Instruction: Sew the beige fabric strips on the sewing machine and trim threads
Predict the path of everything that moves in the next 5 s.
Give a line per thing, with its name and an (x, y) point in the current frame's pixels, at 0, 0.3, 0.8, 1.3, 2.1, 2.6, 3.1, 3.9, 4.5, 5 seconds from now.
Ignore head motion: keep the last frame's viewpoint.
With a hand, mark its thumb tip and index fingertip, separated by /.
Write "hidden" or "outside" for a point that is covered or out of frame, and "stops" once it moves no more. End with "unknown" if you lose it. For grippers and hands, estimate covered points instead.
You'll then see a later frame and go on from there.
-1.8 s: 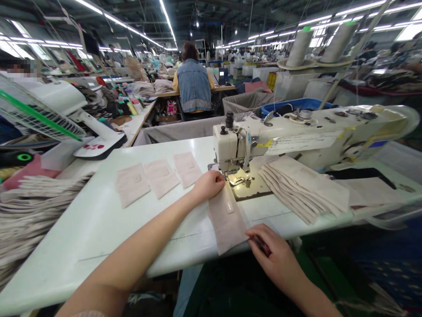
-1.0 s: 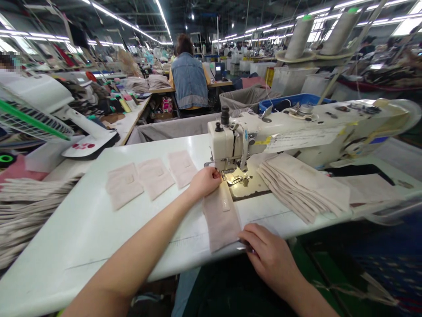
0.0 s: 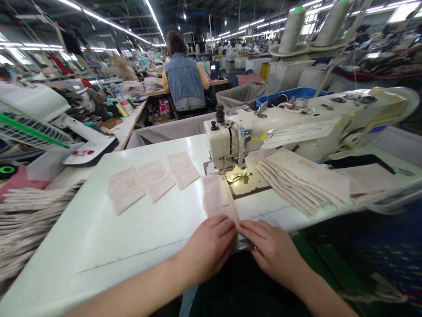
beige fabric strip: (218, 201) (218, 199) (215, 190) (211, 180) (207, 170) (205, 161) (202, 160) (184, 170) stops
beige fabric strip: hidden hidden hidden (312, 173) (324, 172) (325, 179) (284, 216) (234, 224) (229, 221) (222, 216)
dark red thread snips: (247, 243) (245, 236) (241, 221) (294, 192) (384, 185) (389, 193) (321, 212) (268, 236) (271, 239) (252, 249)
left hand: (232, 238)/(238, 236) (231, 238)/(238, 228) (230, 223)/(235, 217) (226, 213)/(232, 205) (223, 194)/(227, 190) (221, 185)/(225, 182) (219, 185)/(224, 180) (219, 197)/(218, 194) (220, 182)/(219, 188) (217, 179)/(217, 182)
right hand: (259, 245)/(237, 230) (255, 238)/(234, 224) (248, 221)/(231, 212) (287, 188)/(279, 180) (360, 176)/(362, 175) (365, 187)/(363, 184) (301, 210)/(298, 212) (252, 231)/(252, 219) (252, 232)/(251, 228) (257, 243)/(239, 238)

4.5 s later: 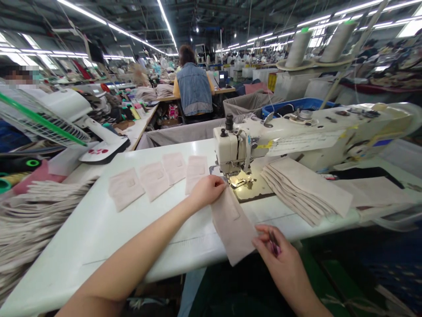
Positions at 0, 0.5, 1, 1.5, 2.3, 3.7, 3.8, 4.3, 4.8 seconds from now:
beige fabric strip: (233, 225) (226, 219) (226, 217) (224, 214) (223, 200) (215, 175) (214, 174) (212, 167) (211, 164)
beige fabric strip: hidden hidden hidden hidden hidden (306, 176) (306, 176) (305, 175) (367, 194)
dark red thread snips: (274, 245) (255, 254) (250, 250) (247, 246) (248, 243) (311, 196) (315, 194) (325, 194) (421, 221)
left hand: (225, 185)/(224, 191) (222, 182)/(222, 186) (223, 181)/(220, 185) (218, 175)/(215, 181) (234, 239)/(240, 231) (226, 201)/(233, 198) (226, 200)/(232, 196) (225, 189)/(231, 187) (224, 187)/(229, 185)
right hand: (255, 237)/(254, 233) (260, 248)/(243, 242) (261, 245)/(243, 242) (262, 247)/(240, 238) (259, 245)/(236, 226) (304, 192)/(300, 184) (307, 191)/(304, 185) (319, 190)/(314, 187) (377, 196)/(370, 183)

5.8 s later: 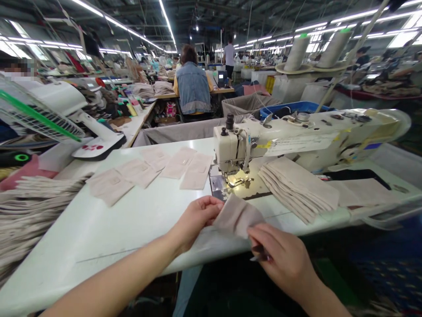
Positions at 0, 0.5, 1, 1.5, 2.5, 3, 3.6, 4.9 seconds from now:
beige fabric strip: (238, 217) (258, 246) (242, 228) (230, 226) (224, 217) (223, 216) (223, 214) (217, 187)
dark red thread snips: (259, 254) (272, 242) (271, 224) (267, 238) (250, 247) (248, 247) (249, 247) (238, 217)
left hand: (229, 206)/(225, 211) (245, 241)/(246, 230) (236, 216)/(234, 207) (229, 189)/(223, 191) (221, 181)/(221, 185) (221, 181)/(219, 184) (215, 175)/(218, 175) (228, 215)/(234, 210)
right hand: (261, 240)/(249, 233) (257, 231)/(252, 234) (251, 218)/(253, 226) (249, 234)/(246, 237) (257, 246)/(241, 240) (256, 247)/(240, 240) (255, 246)/(238, 236) (245, 218)/(230, 207)

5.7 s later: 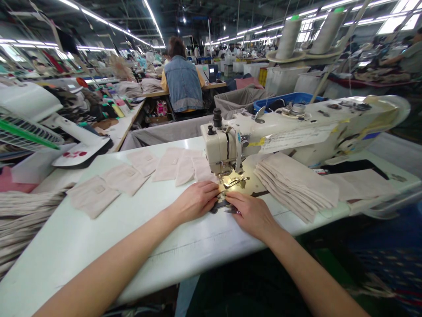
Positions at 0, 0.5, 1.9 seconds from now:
beige fabric strip: (185, 168) (185, 168) (176, 183)
beige fabric strip: (204, 173) (201, 165) (202, 193)
dark red thread snips: (232, 209) (235, 213) (244, 210)
left hand: (218, 199)/(222, 195) (217, 189)/(221, 186) (193, 194)/(192, 191)
right hand: (237, 210)/(223, 199) (241, 213)/(226, 202) (246, 211)/(235, 204)

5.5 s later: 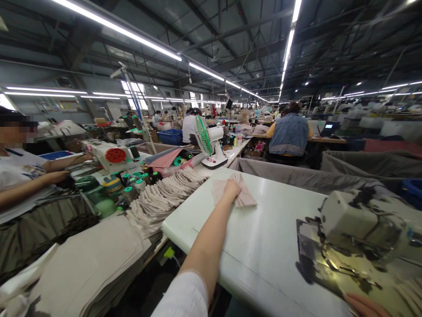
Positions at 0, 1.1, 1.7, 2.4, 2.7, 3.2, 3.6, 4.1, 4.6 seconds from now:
beige fabric strip: hidden outside outside outside (336, 301) (321, 294) (315, 286) (313, 285) (315, 281)

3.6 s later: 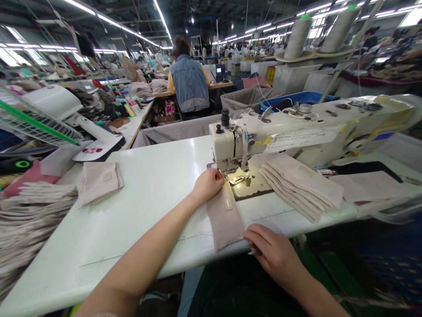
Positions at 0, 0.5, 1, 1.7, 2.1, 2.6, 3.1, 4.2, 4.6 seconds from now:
beige fabric strip: (224, 216) (224, 216) (224, 212) (220, 200) (218, 192) (214, 182) (212, 174) (208, 163) (206, 163)
beige fabric strip: hidden hidden hidden hidden hidden hidden (297, 169) (344, 170) (283, 214)
dark red thread snips: (254, 249) (251, 248) (249, 242) (248, 242) (244, 227) (240, 214) (309, 182) (315, 199) (318, 209)
left hand: (220, 179)/(221, 184) (220, 179)/(220, 182) (217, 174)/(217, 176) (233, 239)/(240, 229) (231, 225)/(236, 218) (229, 213)/(234, 207) (225, 201)/(232, 196) (222, 186)/(227, 182) (221, 187)/(225, 179)
right hand: (256, 243)/(242, 238) (255, 244)/(243, 241) (257, 243)/(242, 236) (258, 241)/(237, 225) (252, 227)/(233, 215) (248, 213)/(232, 204) (301, 179)/(300, 175) (386, 177)/(379, 171) (297, 202)/(295, 211)

